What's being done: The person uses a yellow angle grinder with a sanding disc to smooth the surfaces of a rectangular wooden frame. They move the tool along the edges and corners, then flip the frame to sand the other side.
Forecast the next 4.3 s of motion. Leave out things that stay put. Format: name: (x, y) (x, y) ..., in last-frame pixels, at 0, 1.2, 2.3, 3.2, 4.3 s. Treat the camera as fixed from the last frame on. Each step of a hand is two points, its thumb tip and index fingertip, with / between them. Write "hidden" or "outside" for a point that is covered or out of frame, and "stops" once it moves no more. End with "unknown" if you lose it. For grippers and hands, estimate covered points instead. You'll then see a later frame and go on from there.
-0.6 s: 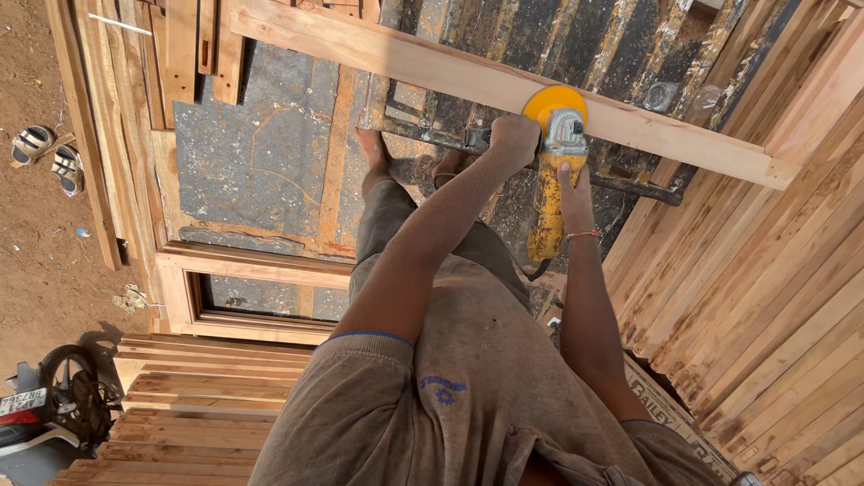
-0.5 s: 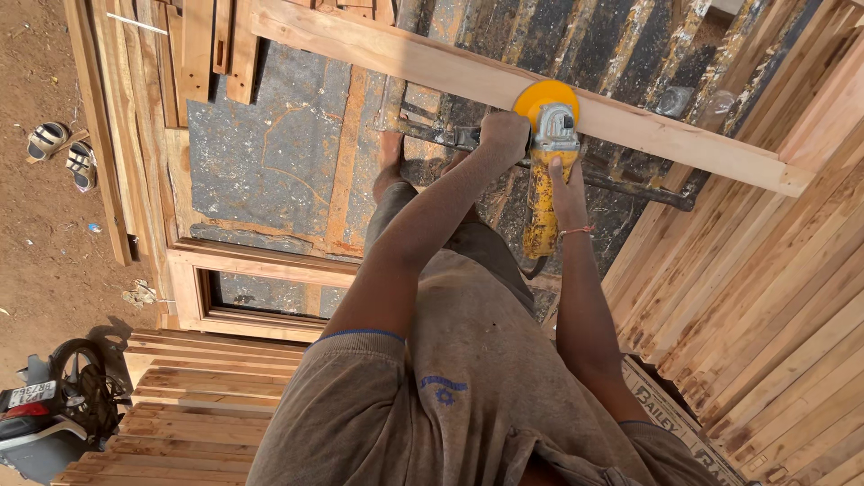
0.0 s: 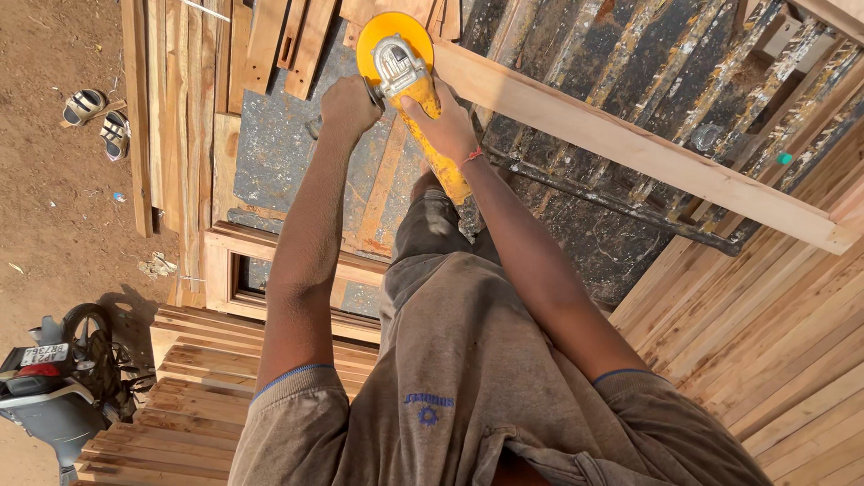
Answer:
yellow angle grinder with sanding disc: (416, 97) (500, 146) (742, 256) outside (833, 223)
left hand: (380, 108)/(364, 97) (456, 133)/(452, 127) (727, 243)/(708, 224) (854, 161)/(854, 147) (819, 189)/(817, 176)
right hand: (412, 105)/(432, 81) (495, 147)/(507, 138) (765, 266)/(765, 253) outside outside/(841, 229)

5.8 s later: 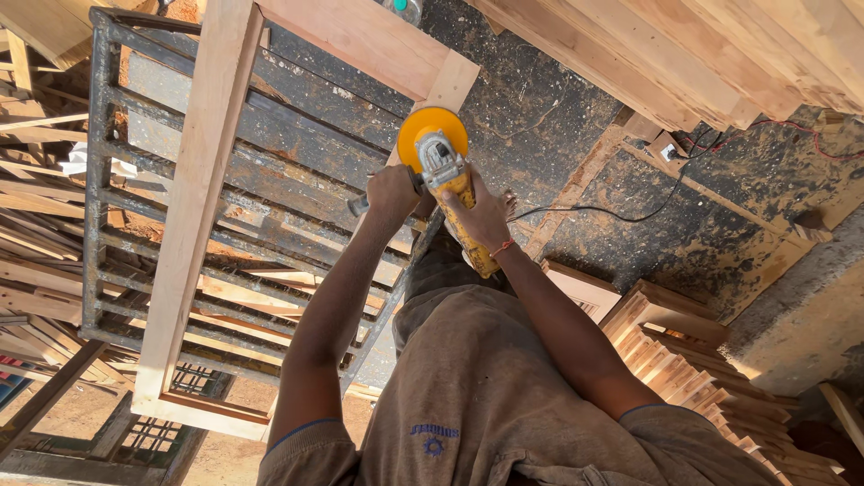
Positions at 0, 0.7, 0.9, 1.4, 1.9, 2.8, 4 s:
yellow angle grinder with sanding disc: (448, 185) (456, 107) (383, 82) (464, 120) (471, 145) (277, 54) outside
left hand: (424, 184)/(404, 185) (417, 111)/(405, 111) (354, 92)/(336, 92) (418, 113)/(409, 108) (430, 135)/(422, 130) (264, 85)/(249, 90) (281, 17)/(268, 8)
right hand: (444, 194)/(466, 163) (448, 114)/(468, 89) (376, 89)/(403, 58) (457, 121)/(477, 101) (467, 148)/(486, 130) (257, 63)/(279, 28) outside

